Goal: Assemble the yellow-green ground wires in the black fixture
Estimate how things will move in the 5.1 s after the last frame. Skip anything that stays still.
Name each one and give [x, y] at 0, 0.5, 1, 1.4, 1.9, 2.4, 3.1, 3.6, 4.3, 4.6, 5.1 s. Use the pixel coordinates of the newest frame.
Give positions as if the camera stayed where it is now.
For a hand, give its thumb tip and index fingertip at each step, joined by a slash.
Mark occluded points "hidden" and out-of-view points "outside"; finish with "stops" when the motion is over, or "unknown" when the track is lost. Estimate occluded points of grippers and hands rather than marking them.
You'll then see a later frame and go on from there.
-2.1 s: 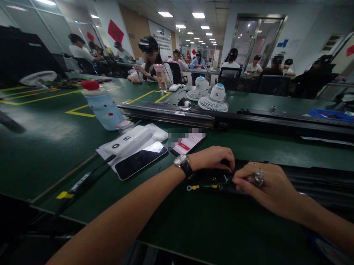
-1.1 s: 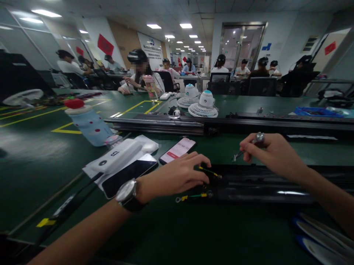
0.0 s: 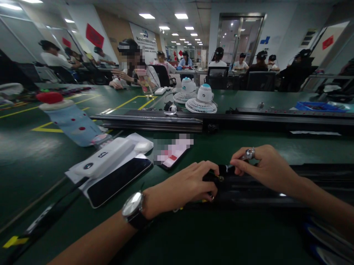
small metal wrench: [241, 160] [242, 158] [241, 159] [234, 165] [233, 171] [234, 172] [235, 172] [236, 168] [236, 169] [232, 173] [235, 169]
left hand: [210, 197]/[216, 196] [210, 199]/[216, 198] [206, 193]/[219, 191] [208, 199]/[216, 182] [210, 194]/[217, 172] [211, 198]/[218, 172] [212, 205]/[218, 172] [205, 199]/[219, 172] [212, 205]/[219, 174] [212, 205]/[219, 174] [207, 201]/[219, 173]
right hand: [232, 163]/[232, 167] [233, 161]/[234, 166] [230, 162]/[232, 169] [225, 169]/[227, 174] [225, 173]/[223, 178] [227, 174]/[226, 180] [228, 176]/[225, 183] [229, 172]/[230, 179] [226, 171]/[230, 180] [223, 177]/[224, 182] [230, 171]/[226, 178]

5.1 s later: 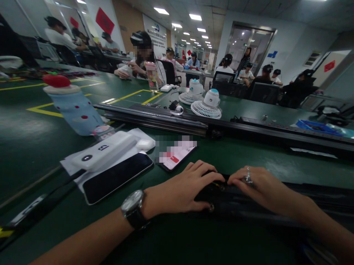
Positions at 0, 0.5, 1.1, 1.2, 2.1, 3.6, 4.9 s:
small metal wrench: [241, 180] [244, 170] [237, 180] [238, 180] [247, 181] [239, 183] [241, 182]
left hand: [209, 209]/[225, 183] [215, 214]/[225, 182] [215, 213]/[223, 184] [214, 212]/[223, 184] [211, 210]/[223, 186] [213, 213]/[224, 183] [216, 216]/[229, 178]
right hand: [236, 182]/[231, 188] [234, 176]/[235, 179] [228, 183]/[228, 185] [231, 183]/[228, 187] [236, 184]/[231, 185] [230, 184]/[230, 187] [232, 183]/[232, 185]

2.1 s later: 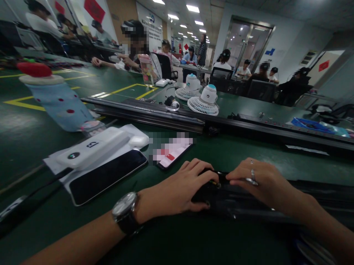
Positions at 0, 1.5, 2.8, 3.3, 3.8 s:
small metal wrench: [243, 180] [235, 181] [237, 180] [236, 182] [233, 181]
left hand: [207, 209]/[219, 184] [208, 213]/[220, 182] [212, 215]/[225, 177] [209, 216]/[225, 178] [211, 214]/[225, 176]
right hand: [232, 182]/[227, 183] [227, 183]/[226, 185] [228, 182]/[228, 184] [226, 182]/[226, 184] [225, 182]/[225, 184]

